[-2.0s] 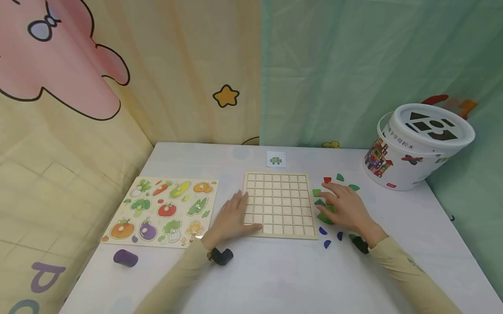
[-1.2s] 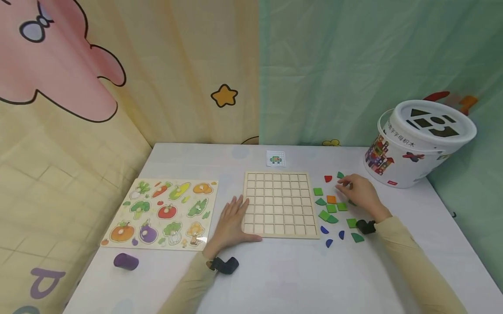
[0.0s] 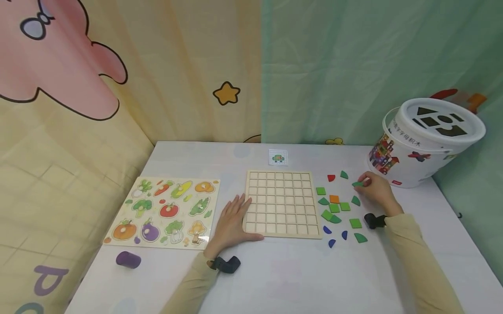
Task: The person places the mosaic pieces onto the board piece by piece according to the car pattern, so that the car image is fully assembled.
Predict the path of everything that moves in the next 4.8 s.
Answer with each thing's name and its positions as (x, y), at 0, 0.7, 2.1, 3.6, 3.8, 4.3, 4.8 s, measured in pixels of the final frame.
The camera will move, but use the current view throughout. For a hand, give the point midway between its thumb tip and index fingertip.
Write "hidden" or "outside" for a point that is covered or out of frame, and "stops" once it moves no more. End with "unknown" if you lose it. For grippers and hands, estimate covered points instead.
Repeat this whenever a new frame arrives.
dark green quarter-circle tile: (358, 184) (314, 184) (271, 190) stops
right hand: (358, 186) (315, 184) (271, 189) (298, 188) (314, 184) (322, 189) (321, 191)

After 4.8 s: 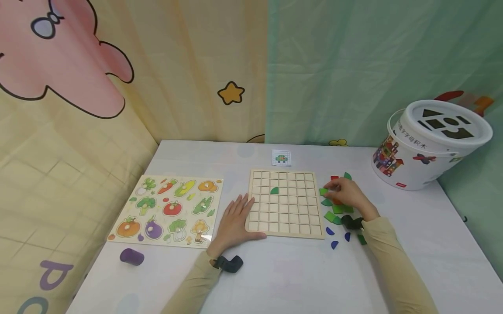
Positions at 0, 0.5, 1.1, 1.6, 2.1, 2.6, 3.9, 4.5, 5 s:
light green square tile: (323, 191) (325, 191) (323, 188) (297, 188) (284, 190) stops
right hand: (324, 192) (326, 193) (324, 188) (298, 190) (285, 190) (284, 188) (307, 182) (345, 175) (347, 178)

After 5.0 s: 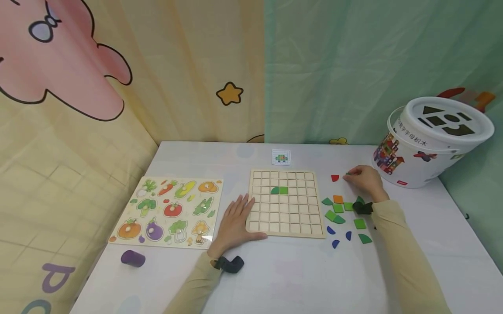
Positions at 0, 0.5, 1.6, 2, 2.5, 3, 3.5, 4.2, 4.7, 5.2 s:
dark green quarter-circle tile: (347, 177) (347, 179) (298, 188) (292, 190) stops
right hand: (347, 177) (348, 179) (298, 189) (292, 191) (293, 191) (294, 193) (298, 193) (328, 193) (327, 202) (327, 202)

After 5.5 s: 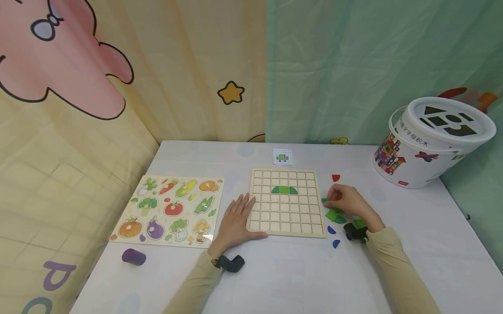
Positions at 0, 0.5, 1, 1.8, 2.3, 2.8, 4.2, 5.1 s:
dark green quarter-circle tile: (325, 200) (321, 193) (303, 194) (272, 197) (266, 198) stops
right hand: (327, 201) (317, 196) (300, 198) (270, 199) (264, 198) (263, 196) (269, 197) (327, 207)

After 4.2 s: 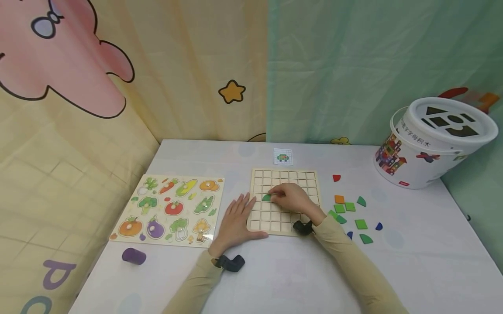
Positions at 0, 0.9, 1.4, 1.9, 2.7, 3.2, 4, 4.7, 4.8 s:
light green square tile: (332, 214) (332, 214) (331, 214) (332, 211) (327, 204) (298, 204) (275, 197) stops
right hand: (269, 197) (328, 208) (331, 216) (331, 214) (327, 204) (298, 206) (275, 198) stops

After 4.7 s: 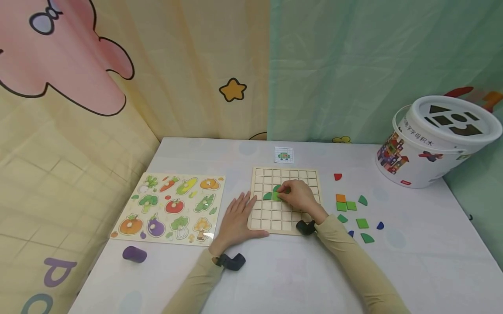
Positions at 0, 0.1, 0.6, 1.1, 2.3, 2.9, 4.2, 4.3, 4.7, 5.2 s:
orange square tile: (340, 198) (340, 198) (340, 198) (340, 198) (340, 198) hidden (339, 196) (339, 197) (339, 197) (326, 193)
right hand: (276, 195) (276, 195) (277, 197) (270, 197) (273, 198) (308, 194) (339, 197) (338, 197) (337, 197) (324, 195)

